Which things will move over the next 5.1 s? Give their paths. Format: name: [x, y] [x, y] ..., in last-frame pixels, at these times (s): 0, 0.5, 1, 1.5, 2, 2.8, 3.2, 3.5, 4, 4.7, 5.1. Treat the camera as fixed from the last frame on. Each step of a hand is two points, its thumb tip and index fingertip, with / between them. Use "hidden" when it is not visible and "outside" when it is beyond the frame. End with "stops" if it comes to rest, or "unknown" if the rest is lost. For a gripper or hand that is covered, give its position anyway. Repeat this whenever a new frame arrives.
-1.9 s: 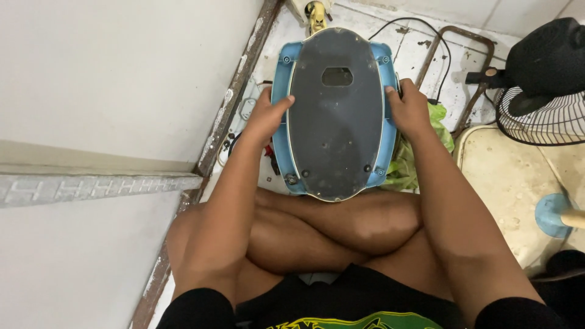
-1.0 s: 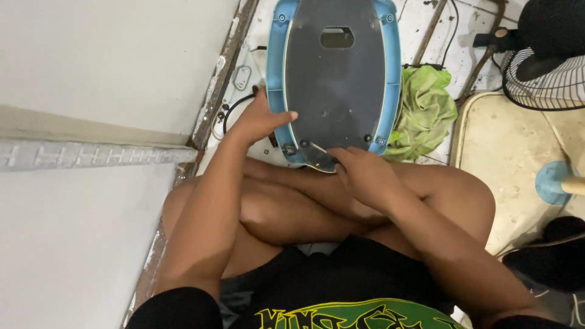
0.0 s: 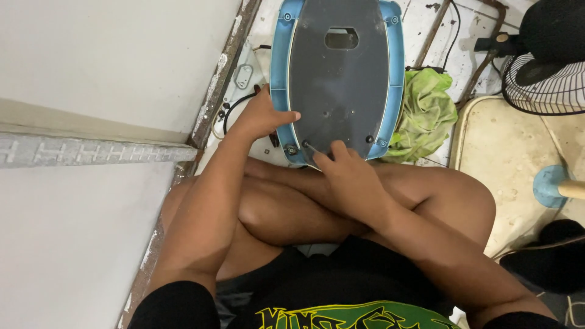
black-handled screwdriver: [323, 156] [322, 158] [322, 156] [323, 156] [326, 157] [324, 144] [307, 145] [308, 146] [306, 149] [308, 154] [302, 152]
left hand: [301, 115]/[282, 93] [301, 116]/[280, 91] [303, 116]/[270, 88] [301, 117]/[270, 88] [302, 117]/[269, 88] [299, 116]/[267, 89] [299, 116]/[268, 87] [294, 116]/[273, 93] [294, 108]/[277, 95] [296, 97]/[277, 94] [297, 98]/[279, 95]
right hand: [324, 175]/[320, 158] [313, 163]/[315, 150] [317, 164]/[324, 147] [323, 168]/[324, 144] [328, 169]/[328, 149] [322, 161]/[327, 143] [303, 153]/[305, 143] [303, 154]/[306, 140] [305, 155]/[304, 145] [305, 155]/[303, 141] [305, 152]/[303, 147]

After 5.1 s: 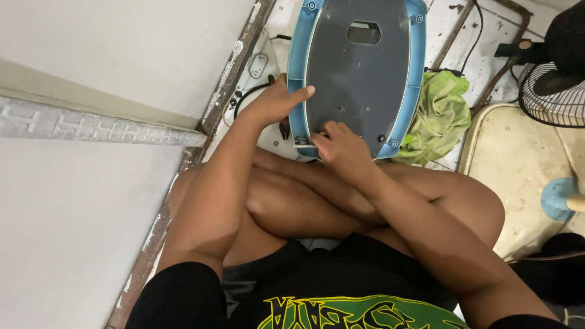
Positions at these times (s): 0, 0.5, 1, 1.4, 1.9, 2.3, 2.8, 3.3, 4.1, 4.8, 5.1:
black-handled screwdriver: [317, 146] [317, 158] [322, 149] [320, 152] [340, 134] [367, 115] [384, 106] [360, 115] [433, 105] [429, 108] [449, 97]
black rubber foot with screw: hidden hidden hidden hidden [327, 128] [342, 111] [359, 102] [337, 109] hidden hidden hidden
left hand: [318, 91]/[298, 87] [317, 86]/[299, 86] [317, 86]/[299, 86] [315, 86]/[298, 88] [313, 84]/[295, 82] [303, 88]/[275, 54] [327, 109]/[315, 82] [331, 110]/[330, 110] [276, 74]/[276, 71] [271, 76]/[264, 73] [316, 94]/[294, 69]
right hand: [319, 146]/[318, 141] [317, 152]/[313, 139] [320, 152]/[319, 139] [320, 153]/[316, 138] [325, 137]/[322, 124] [350, 113]/[346, 106] [365, 103]/[365, 94] [343, 115]/[343, 105] [423, 88]/[425, 94] [417, 89]/[421, 96] [431, 104]/[442, 96]

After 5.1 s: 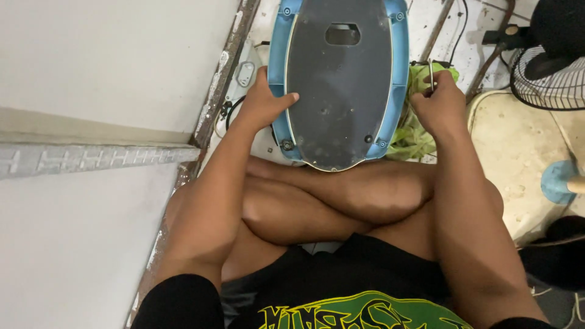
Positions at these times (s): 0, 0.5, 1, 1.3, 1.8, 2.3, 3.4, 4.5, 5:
black-handled screwdriver: [432, 88] [400, 150] [396, 151] [393, 150] [391, 146] [395, 146] [390, 148] stops
right hand: [415, 96]/[425, 87] [402, 166]/[402, 147] [396, 167]/[397, 154] [390, 166]/[392, 152] [393, 156]/[402, 151] [400, 150]/[409, 148] [391, 162]/[403, 147] [383, 155]/[389, 141] [388, 157]/[399, 136]

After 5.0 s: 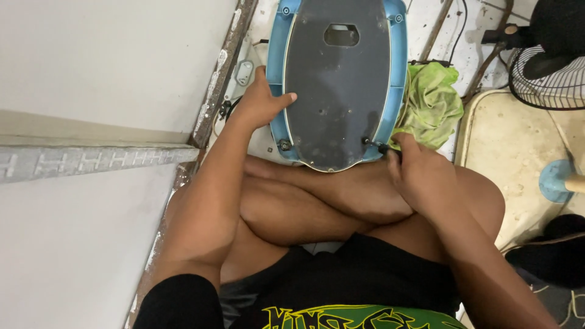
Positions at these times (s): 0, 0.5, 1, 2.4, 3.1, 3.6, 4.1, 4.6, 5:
black-handled screwdriver: [385, 148] [386, 145] [391, 145] [358, 143] [377, 91] [373, 96] stops
black rubber foot with screw: [366, 141] [366, 141] [366, 141] [362, 133] [350, 101] [336, 92] hidden hidden hidden
left hand: [293, 95]/[269, 72] [294, 95]/[270, 72] [288, 96]/[268, 70] [296, 94]/[268, 71] [324, 103]/[319, 72] [331, 95]/[331, 91] [228, 99]/[225, 97] [223, 102]/[221, 99] [244, 104]/[237, 98]
right hand: [387, 159]/[398, 137] [385, 160]/[393, 142] [400, 155]/[409, 135] [366, 149]/[368, 138] [359, 103]/[360, 96] [356, 104]/[355, 96] [356, 99]/[353, 94] stops

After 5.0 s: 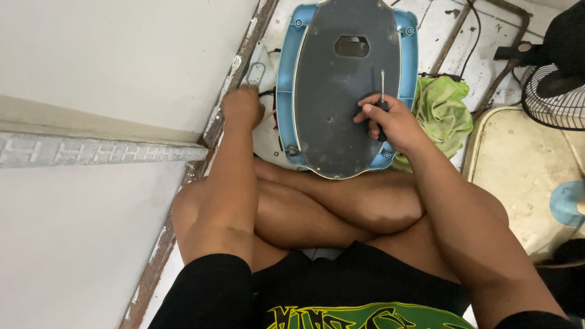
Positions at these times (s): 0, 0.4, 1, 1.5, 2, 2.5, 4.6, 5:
black-handled screwdriver: [383, 105] [383, 105] [381, 102] [419, 22] outside outside outside outside
left hand: [257, 105]/[251, 99] [263, 106]/[263, 94] [303, 71]/[290, 53] [309, 82]/[288, 52] stops
right hand: [367, 107]/[363, 102] [368, 106]/[364, 102] [383, 120]/[374, 100] [426, 37]/[429, 27] [452, 6]/outside [452, 3]/outside outside outside

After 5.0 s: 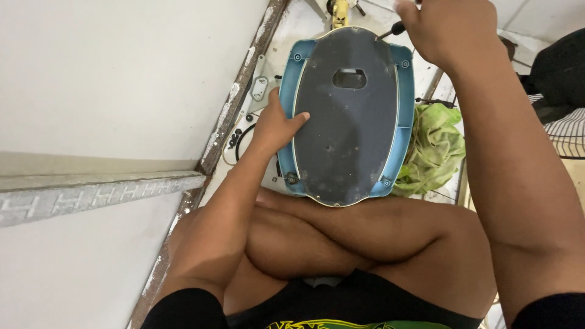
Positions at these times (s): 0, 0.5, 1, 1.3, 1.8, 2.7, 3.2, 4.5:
black-handled screwdriver: [399, 28] [405, 25] [392, 21] [361, 24] [349, 19] [334, 24] [338, 22] [395, 89]
right hand: [406, 4]/[424, 9] [415, 16]/[430, 7] [398, 11]/[415, 1] [362, 15]/[373, 10] [333, 20]/[356, 18] [351, 23]/[346, 16] [351, 22]/[346, 5] [415, 86]/[419, 84]

